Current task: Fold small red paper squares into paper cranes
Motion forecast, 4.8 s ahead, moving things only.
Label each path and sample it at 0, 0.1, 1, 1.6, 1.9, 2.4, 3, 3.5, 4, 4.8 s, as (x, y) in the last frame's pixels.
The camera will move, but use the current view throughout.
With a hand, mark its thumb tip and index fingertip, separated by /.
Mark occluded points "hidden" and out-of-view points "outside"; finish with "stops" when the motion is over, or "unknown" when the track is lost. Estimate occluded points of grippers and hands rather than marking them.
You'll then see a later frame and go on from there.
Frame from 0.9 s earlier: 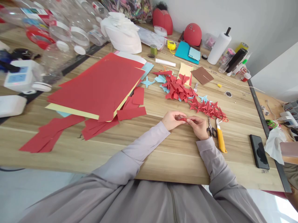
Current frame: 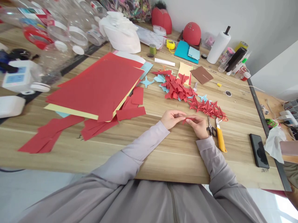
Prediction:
small folded red paper piece: (185, 118) (186, 118) (182, 123) (182, 123) (182, 123) (182, 123) (184, 122) (183, 120) stops
left hand: (187, 119)/(186, 116) (187, 117)/(186, 114) (188, 120)/(187, 122) (188, 118)/(186, 124) (188, 120)/(186, 124) (187, 120)/(186, 123) stops

